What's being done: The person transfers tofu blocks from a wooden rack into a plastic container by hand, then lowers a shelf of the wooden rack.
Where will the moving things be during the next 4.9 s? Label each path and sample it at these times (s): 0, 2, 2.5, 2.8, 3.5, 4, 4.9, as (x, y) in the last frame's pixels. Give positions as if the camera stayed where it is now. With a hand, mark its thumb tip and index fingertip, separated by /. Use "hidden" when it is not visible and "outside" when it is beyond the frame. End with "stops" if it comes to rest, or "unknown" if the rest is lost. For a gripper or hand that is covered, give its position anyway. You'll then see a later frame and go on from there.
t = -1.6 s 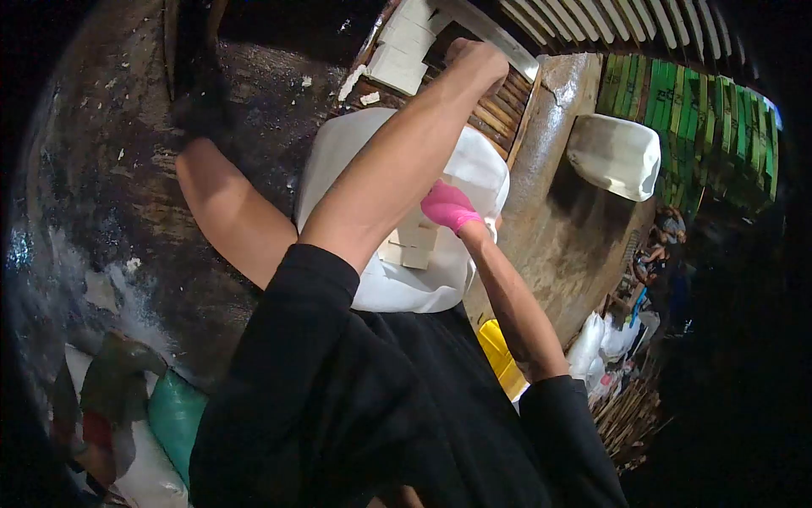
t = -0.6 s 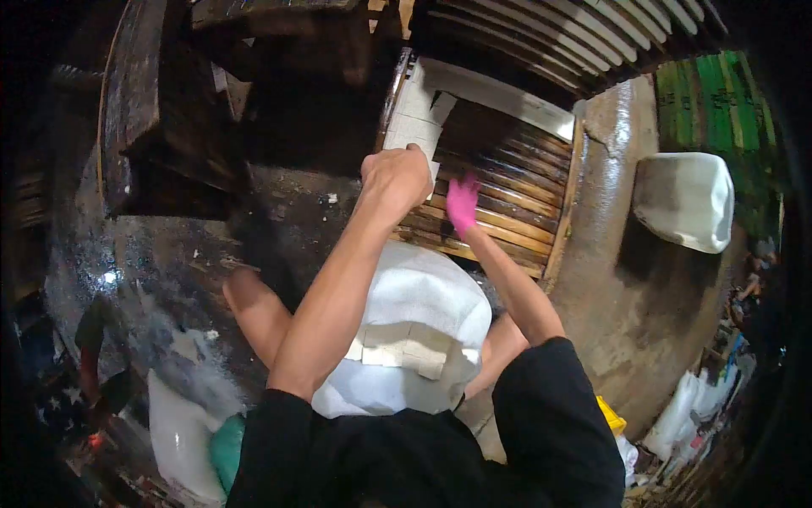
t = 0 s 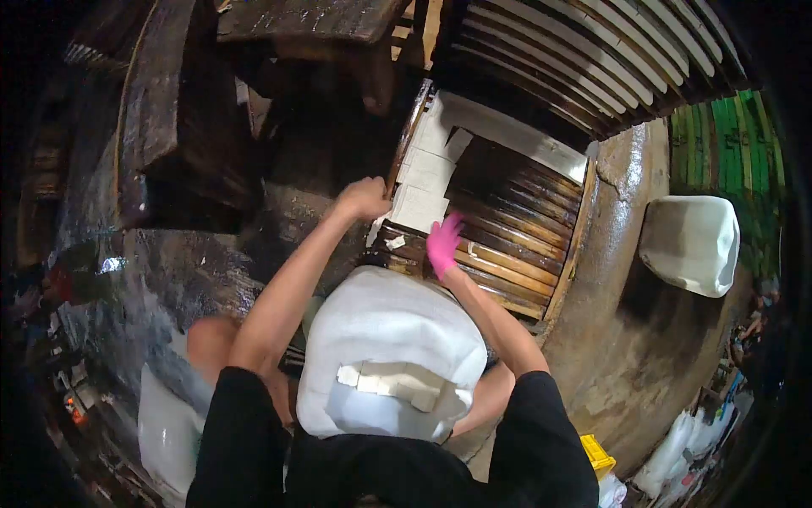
stack of white tofu blocks: (421, 197) (503, 425) (380, 389) (421, 352) (423, 354) hidden hidden
left hand: (388, 210)/(379, 196) (475, 465)/(515, 471) (465, 311)/(472, 270) (516, 281)/(513, 257) (498, 284)/(489, 261) (488, 286)/(477, 262) (479, 300)/(470, 282)
right hand: (436, 226)/(457, 213) (505, 421)/(492, 402) (386, 381)/(344, 378) (438, 333)/(417, 314) (465, 323)/(459, 315) (424, 336)/(430, 333) (591, 166)/(593, 165)

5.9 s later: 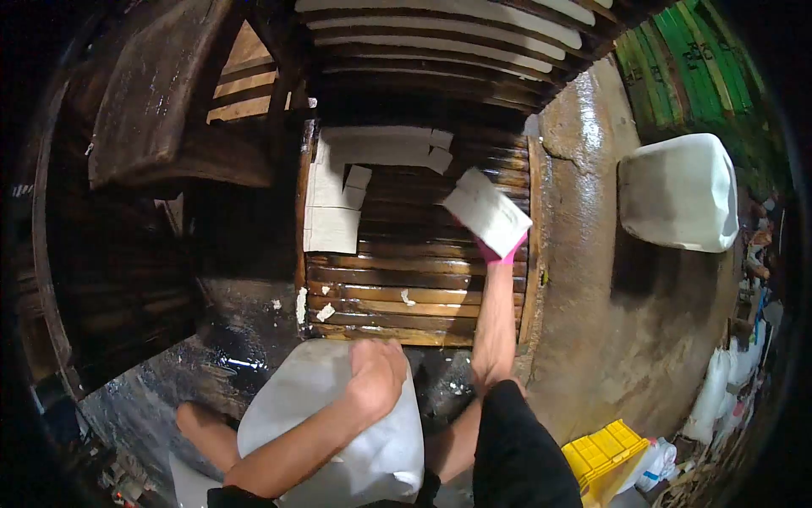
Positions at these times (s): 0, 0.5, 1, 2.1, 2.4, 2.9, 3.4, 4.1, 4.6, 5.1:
stack of white tofu blocks: (487, 212) (497, 429) outside (343, 424) hidden hidden hidden hidden hidden hidden
stack of white tofu blocks: (403, 146) (403, 146) (403, 146) (403, 146) (403, 146) (403, 146) (396, 143) (390, 157) (385, 158) (479, 319)
left hand: (402, 377)/(383, 358) (390, 361)/(386, 351) (336, 402)/(322, 367) (393, 387)/(382, 353) (398, 366)/(386, 343) (384, 372)/(386, 369) (378, 391)/(383, 372) (386, 384)/(381, 372) (380, 385)/(384, 375) (375, 365)/(376, 363)
right hand: (525, 211)/(496, 193) (547, 424)/(505, 393) outside (330, 376)/(345, 368) (311, 496)/(319, 491) (472, 159)/(479, 154) (453, 120)/(438, 119) (435, 142)/(405, 133) (438, 145)/(406, 134) (542, 294)/(504, 267)

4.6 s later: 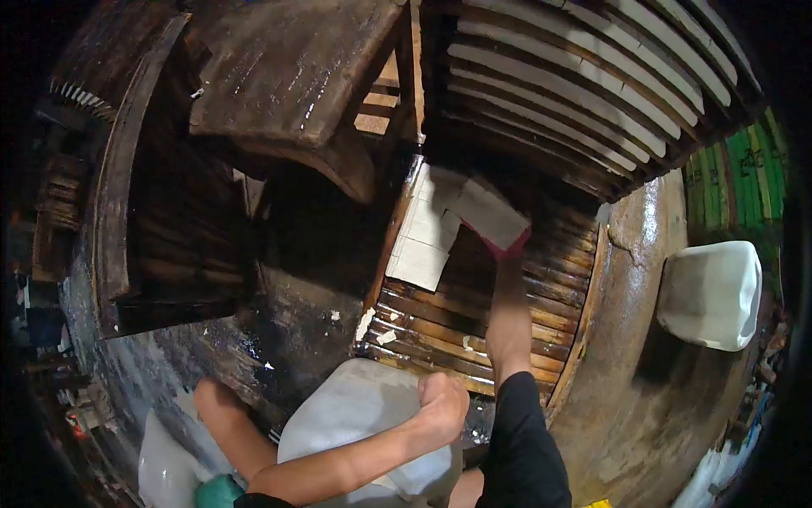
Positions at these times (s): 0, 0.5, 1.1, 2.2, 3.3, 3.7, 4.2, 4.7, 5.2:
stack of white tofu blocks: (490, 215) (549, 372) outside (332, 472) hidden hidden hidden hidden hidden
stack of white tofu blocks: (417, 262) (417, 262) (417, 262) (417, 262) (414, 264) (414, 259) (491, 249) (465, 236) (500, 354)
left hand: (438, 415)/(443, 407) (438, 396)/(438, 394) (452, 409)/(436, 380) (446, 402)/(431, 379) (401, 294)/(390, 236) (412, 284)/(391, 235) (437, 264)/(433, 207) (440, 252)/(447, 216) (446, 365)/(467, 301)
right hand: (531, 214)/(506, 197) (593, 362)/(570, 333) outside (316, 449)/(329, 443) (437, 268)/(457, 256) (438, 252)/(427, 244) (526, 240)/(503, 235) (502, 225)/(481, 219) (566, 328)/(523, 315)

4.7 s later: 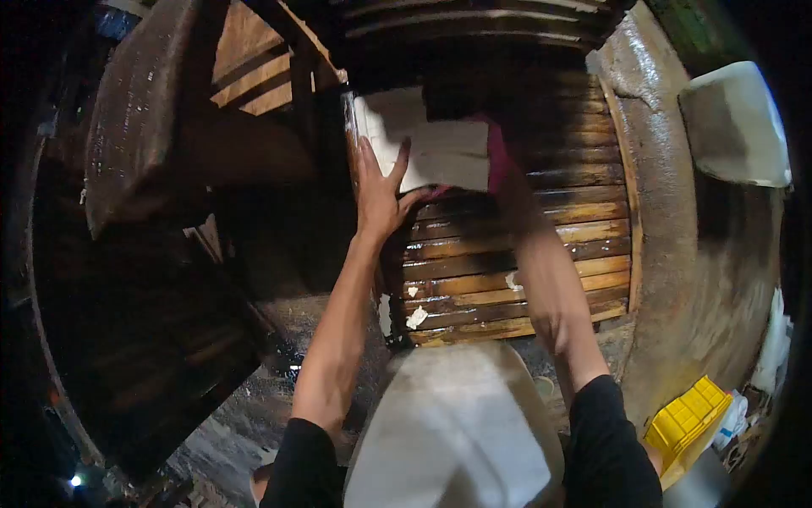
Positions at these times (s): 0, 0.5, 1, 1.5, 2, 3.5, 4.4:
stack of white tofu blocks: (447, 156) (578, 382) outside (458, 497) (453, 491) hidden hidden
stack of white tofu blocks: (391, 116) (391, 116) (391, 116) (391, 116) (391, 116) (400, 154) (422, 245)
left hand: (427, 191)/(410, 143) (496, 397)/(488, 320) outside/(450, 490) outside/(447, 480) outside/(451, 484) (420, 278)/(377, 229) (442, 296)/(388, 251)
right hand: (486, 122)/(457, 126) (647, 235)/(585, 243) outside (433, 460)/(454, 440) (437, 463)/(458, 451) (352, 136)/(354, 101) (451, 227)/(454, 204)

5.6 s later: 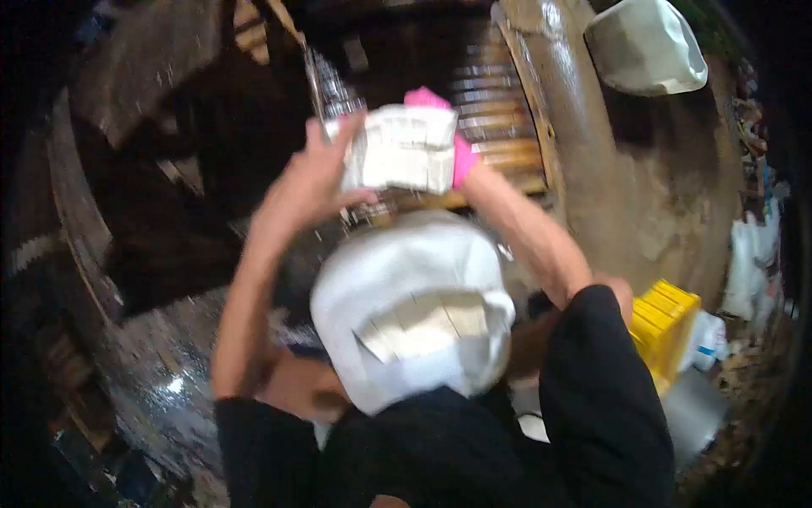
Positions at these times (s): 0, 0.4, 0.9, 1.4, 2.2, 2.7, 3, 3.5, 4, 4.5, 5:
stack of white tofu blocks: (397, 150) (460, 303) (422, 338) (441, 324) (448, 324) (460, 318) (456, 322) (454, 324) (444, 340) (450, 327) (464, 321)
left hand: (369, 206)/(359, 119) (264, 268)/(245, 202) (274, 279)/(249, 233) unknown
right hand: (415, 98)/(378, 119) (488, 205)/(455, 237) (389, 273)/(404, 279) (418, 282)/(433, 283) (442, 281)/(456, 283) (465, 292)/(469, 284) (445, 276)/(451, 267) (441, 284)/(451, 282) (422, 311)/(430, 301) (458, 294)/(458, 286) (454, 284)/(455, 279)

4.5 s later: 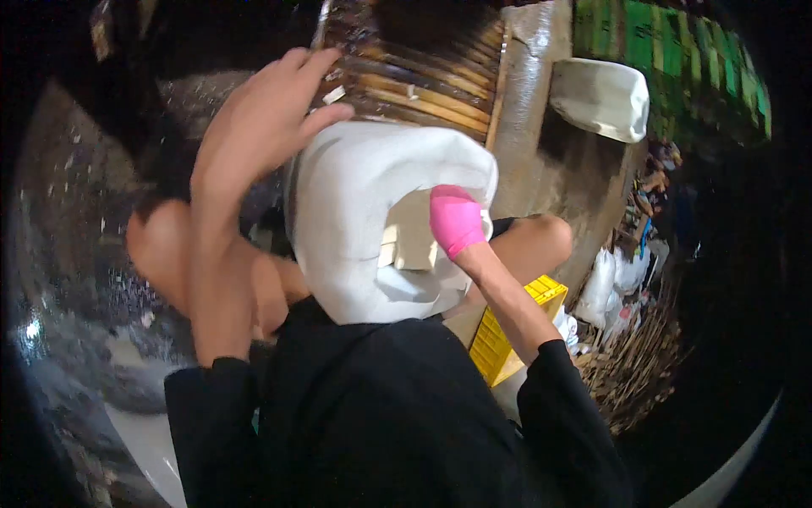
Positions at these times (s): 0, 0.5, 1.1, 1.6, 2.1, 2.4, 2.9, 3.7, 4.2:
small tofu pieces: outside outside outside outside (457, 58) (518, 240) hidden hidden hidden
slatted wooden shelf tray: (412, 57) (412, 57) (412, 57) (412, 57) (412, 57) (412, 57) (412, 57) (412, 57) (437, 52)
left hand: (336, 107)/(332, 55) (339, 111)/(333, 61) (446, 144)/(435, 104) (420, 119)/(406, 92) (414, 120)/(404, 101) (433, 142)/(416, 122) (433, 151)/(414, 127) (278, 89)/(295, 110) (225, 70)/(230, 88)
right hand: (435, 210)/(435, 203) (420, 204)/(420, 200) (465, 12)/(468, 15) outside (460, 58)/(450, 47) (515, 232)/(495, 203) (397, 175)/(394, 179) (513, 142)/(503, 143) (472, 130)/(463, 123)

